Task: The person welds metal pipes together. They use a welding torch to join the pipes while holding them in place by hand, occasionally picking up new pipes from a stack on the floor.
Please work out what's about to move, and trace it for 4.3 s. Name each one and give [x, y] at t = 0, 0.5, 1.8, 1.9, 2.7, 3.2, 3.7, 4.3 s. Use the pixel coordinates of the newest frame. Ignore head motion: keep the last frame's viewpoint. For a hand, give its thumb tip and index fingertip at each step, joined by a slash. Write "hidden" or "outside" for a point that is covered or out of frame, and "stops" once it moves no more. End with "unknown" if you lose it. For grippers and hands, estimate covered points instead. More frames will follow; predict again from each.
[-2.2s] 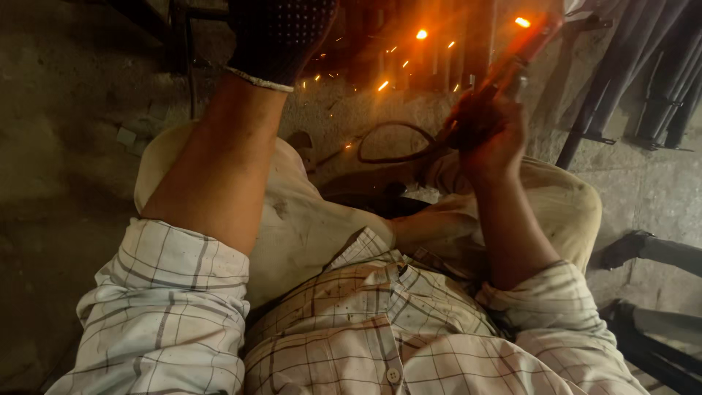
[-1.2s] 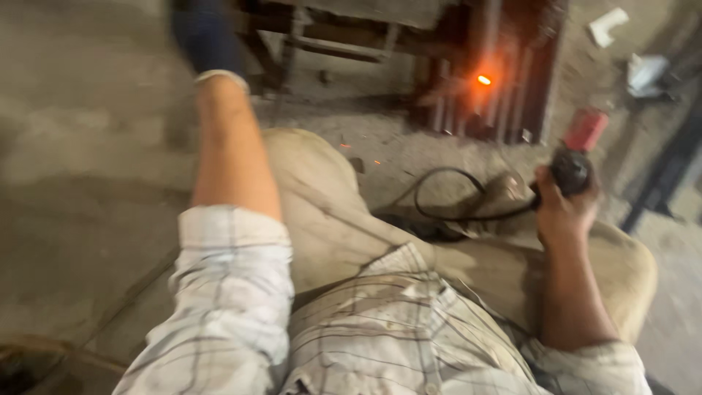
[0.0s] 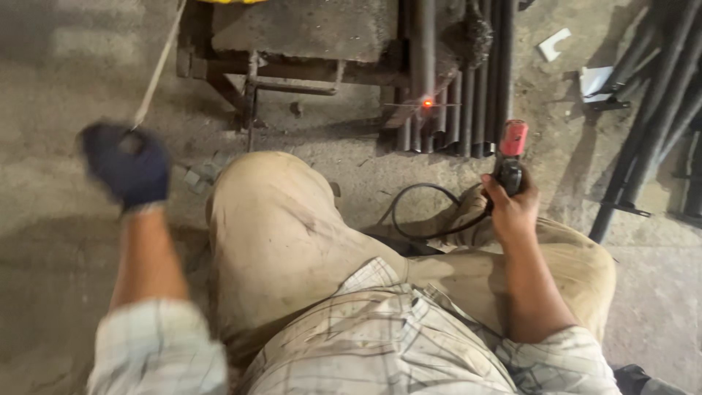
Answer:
red and black electrode holder: [508, 165] [505, 164] [501, 167] [502, 163] [510, 167] [526, 159] [504, 174] [546, 224]
thin welding rod: [160, 66] [201, 153] [386, 170] [384, 165] [392, 176] [420, 130] [464, 73] [552, 126]
dark metal pipe with welded bracket: [423, 49] [423, 49] [423, 49] [423, 49] [423, 49] [423, 49] [423, 49] outside
left hand: [132, 136]/[130, 141] [198, 66]/[160, 33] [437, 165]/[443, 158] [437, 163]/[443, 157] [437, 163]/[441, 162] [409, 129]/[400, 124] [431, 53]/[429, 37] outside
right hand: [487, 177]/[498, 171] [493, 164]/[493, 161] [484, 173]/[491, 160] [485, 172]/[493, 158] [493, 174]/[495, 162] [515, 173]/[511, 153] [501, 190]/[492, 165] [561, 217]/[543, 218]

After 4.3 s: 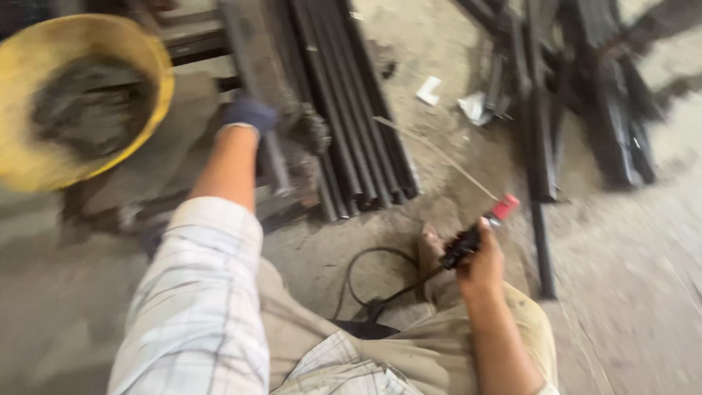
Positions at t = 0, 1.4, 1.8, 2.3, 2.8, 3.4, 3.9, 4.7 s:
red and black electrode holder: [478, 232] [479, 264] [497, 252] [500, 228] [495, 225] [457, 218] [464, 210] [459, 215]
thin welding rod: [439, 154] [471, 184] [480, 171] [478, 156] [473, 144] [432, 150] [444, 151] [426, 155]
dark metal pipe with welded bracket: [248, 77] [455, 88] stops
dark metal pipe: hidden [386, 99] [386, 99] [395, 112] [385, 63] [329, 120] [279, 101] [245, 97]
left hand: [271, 111]/[239, 93] [358, 137]/[360, 133] [373, 189]/[366, 195] [406, 188]/[387, 195] [391, 161]/[390, 166] [290, 180]/[287, 188] [348, 220]/[319, 203] [307, 192]/[283, 179]
right hand: [485, 221]/[474, 227] [493, 254]/[473, 259] [513, 244]/[498, 247] [517, 222]/[497, 224] [507, 217]/[491, 221] [458, 203]/[456, 212] [464, 193]/[462, 203] [459, 198]/[455, 210]

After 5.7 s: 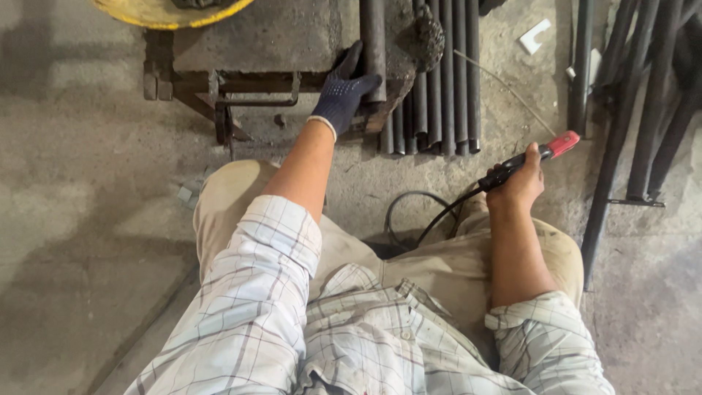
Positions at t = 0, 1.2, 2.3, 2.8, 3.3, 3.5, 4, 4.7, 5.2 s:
red and black electrode holder: [529, 161] [514, 166] [545, 168] [539, 173] [534, 178] [541, 181] [541, 176] [551, 176] [583, 157]
thin welding rod: [510, 88] [477, 117] [509, 81] [508, 92] [498, 97] [507, 93] [506, 95] [524, 91] [551, 83]
dark metal pipe: [373, 46] [374, 81] stops
small flat metal bracket: hidden hidden hidden hidden hidden [307, 68] [364, 116] [371, 113] [374, 113]
left hand: [378, 79]/[362, 40] outside outside outside outside [323, 74]/[319, 79] [342, 113]/[341, 110] stops
right hand: [536, 144]/[525, 155] [508, 156]/[510, 161] [558, 160]/[538, 164] [551, 165]/[536, 167] [550, 168]/[528, 176] [556, 169]/[538, 175] [558, 164]/[539, 175] [564, 165]/[549, 170] [560, 168]/[585, 144]

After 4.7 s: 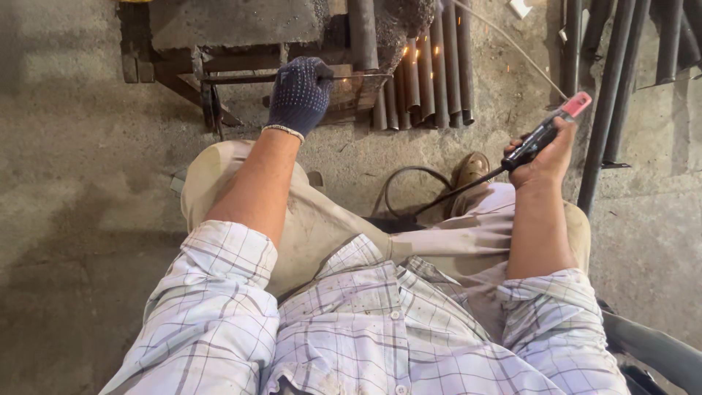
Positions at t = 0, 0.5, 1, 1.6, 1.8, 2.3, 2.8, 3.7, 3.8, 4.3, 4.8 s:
red and black electrode holder: [545, 132] [580, 107] [588, 118] [596, 115] [598, 113] [587, 120] [533, 165] [480, 189] stops
thin welding rod: [516, 44] [545, 31] [561, 37] [556, 32] [552, 31] [534, 41] [432, 69] [405, 101] [411, 104] [414, 104] [406, 99]
small flat metal bracket: [360, 76] [359, 77] [363, 70] [360, 69] [356, 68] [360, 70] [356, 70] [350, 67] stops
left hand: [328, 76]/[326, 76] [333, 74]/[328, 72] [335, 69]/[331, 60] [334, 70]/[329, 61] [336, 72]/[329, 57] [338, 70]/[332, 61] [336, 73]/[327, 58] [331, 65]/[328, 67] [334, 67]/[327, 60] [332, 60]/[329, 56] [333, 61]/[329, 53]
right hand: [559, 120]/[543, 126] [556, 120]/[581, 93] [574, 124]/[583, 109] [572, 130]/[590, 107] [558, 133]/[597, 109] [535, 145]/[595, 110] [484, 205]/[540, 153] [441, 217]/[498, 158] [443, 219]/[505, 157] [452, 223]/[511, 165] [446, 217]/[506, 162]

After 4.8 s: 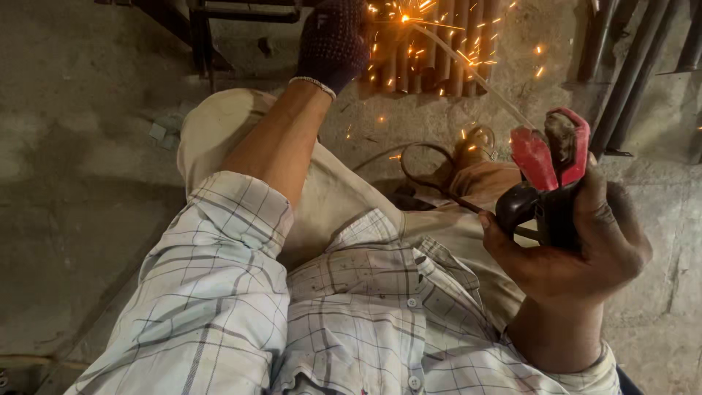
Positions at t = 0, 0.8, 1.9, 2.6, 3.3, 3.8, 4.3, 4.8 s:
red and black electrode holder: [548, 182] [554, 175] [577, 166] [656, 56] outside outside outside outside
thin welding rod: [474, 74] hidden [492, 58] outside outside outside outside outside
small flat metal bracket: [399, 23] hidden [400, 26] [410, 50] [424, 49] stops
left hand: [366, 20]/[363, 9] [369, 24]/[364, 4] [365, 28]/[359, 4] [371, 31]/[361, 18] outside outside outside outside
right hand: [493, 211]/[588, 159] [493, 205]/[586, 147] [510, 205]/[598, 156] [573, 142]/[695, 52] [562, 49]/outside [585, 44]/[604, 26] [577, 13]/[605, 18] [584, 13]/[598, 28]

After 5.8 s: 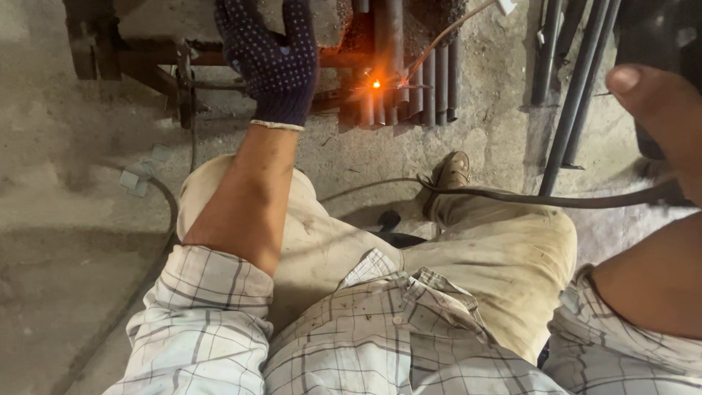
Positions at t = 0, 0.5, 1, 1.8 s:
red and black electrode holder: [660, 53] [655, 70] [653, 72] [644, 72]
right hand: [596, 90]/[608, 97] [606, 92]/[611, 90] [591, 105]/[605, 103] [579, 110]/[601, 105]

